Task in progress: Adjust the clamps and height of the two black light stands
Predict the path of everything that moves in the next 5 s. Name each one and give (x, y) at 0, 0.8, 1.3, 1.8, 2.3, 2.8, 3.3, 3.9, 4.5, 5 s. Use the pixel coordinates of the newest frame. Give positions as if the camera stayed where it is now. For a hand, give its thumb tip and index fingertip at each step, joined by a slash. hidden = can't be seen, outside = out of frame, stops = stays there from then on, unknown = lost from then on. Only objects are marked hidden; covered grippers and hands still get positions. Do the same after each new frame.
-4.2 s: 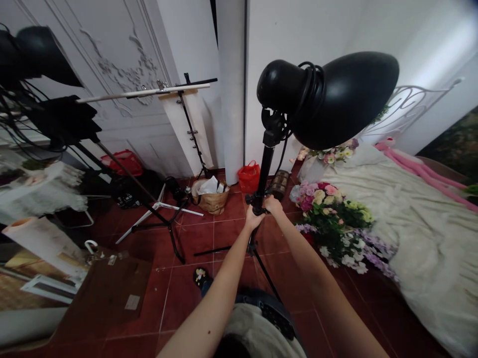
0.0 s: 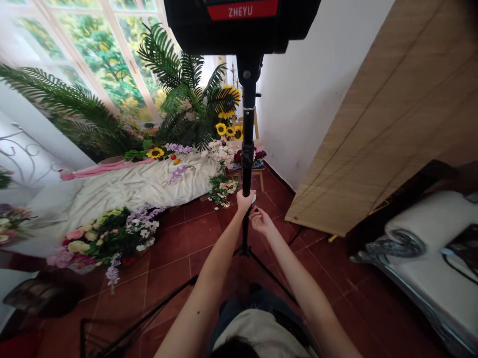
black light stand with ZHEYU studio light: (249, 124) (250, 126) (250, 126) (250, 126) (249, 158) (247, 177) stops
right hand: (256, 210)/(255, 209) (256, 213)/(257, 216) (251, 185)/(261, 173) (233, 159)/(240, 158) (237, 181)/(243, 179) (238, 196)/(242, 194) (238, 195)/(243, 190) (258, 219)/(255, 210) (258, 217)/(255, 208) (256, 211)/(257, 216)

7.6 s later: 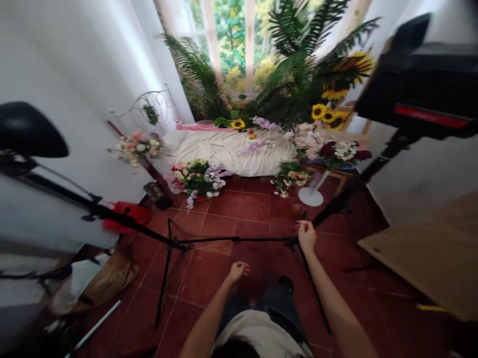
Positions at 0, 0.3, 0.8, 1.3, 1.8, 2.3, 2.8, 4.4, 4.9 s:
black light stand with dome lamp: (78, 200) (78, 200) (78, 200) (75, 200) (78, 199) (78, 200) (78, 199) (58, 190) (31, 168)
left hand: (249, 262)/(248, 266) (168, 266)/(170, 269) (113, 250)/(111, 248) (118, 220)/(111, 220) stops
right hand: (303, 222)/(299, 223) (202, 240)/(203, 242) (138, 224)/(143, 231) (108, 215)/(117, 219) (117, 213)/(120, 218) (114, 214)/(121, 217) (115, 213)/(121, 215) (80, 219)/(84, 210) (34, 207)/(51, 191)

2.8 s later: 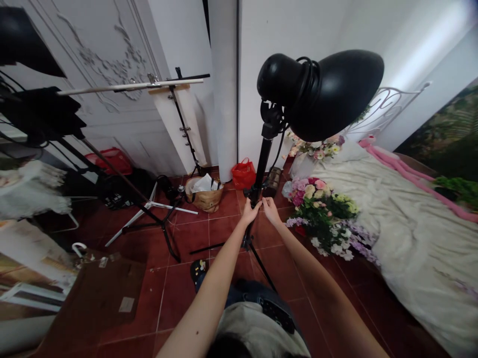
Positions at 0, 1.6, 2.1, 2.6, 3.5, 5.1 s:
black light stand with dome lamp: (261, 165) (266, 153) (276, 121) (273, 120) (273, 127) (269, 133)
right hand: (263, 198)/(263, 201) (247, 183)/(255, 178) (245, 157)/(263, 152) (245, 156)/(264, 149) (265, 209)/(262, 200) unknown

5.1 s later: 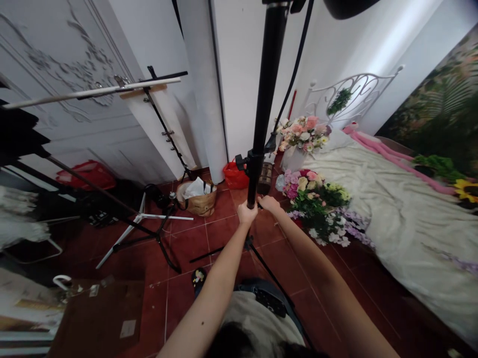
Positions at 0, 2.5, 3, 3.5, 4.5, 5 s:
left hand: (255, 202)/(255, 205) (258, 203)/(253, 205) (249, 239)/(248, 236) (245, 356)/outside unknown

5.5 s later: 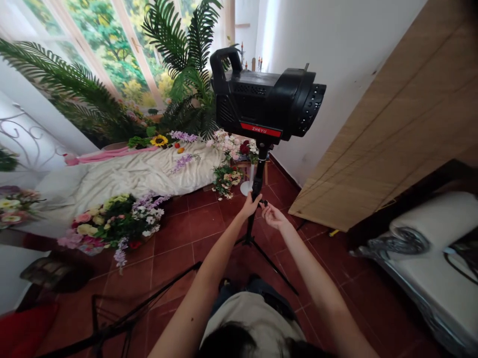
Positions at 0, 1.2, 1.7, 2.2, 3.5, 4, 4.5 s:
black light stand with ZHEYU studio light: (260, 167) (263, 168) (262, 168) (262, 168) (271, 129) (273, 116) hidden
right hand: (266, 204)/(261, 203) (260, 201)/(265, 207) (260, 215)/(257, 210) (267, 223)/(265, 217) (251, 158)/(258, 149) (252, 148)/(261, 132) (268, 183)/(270, 182)

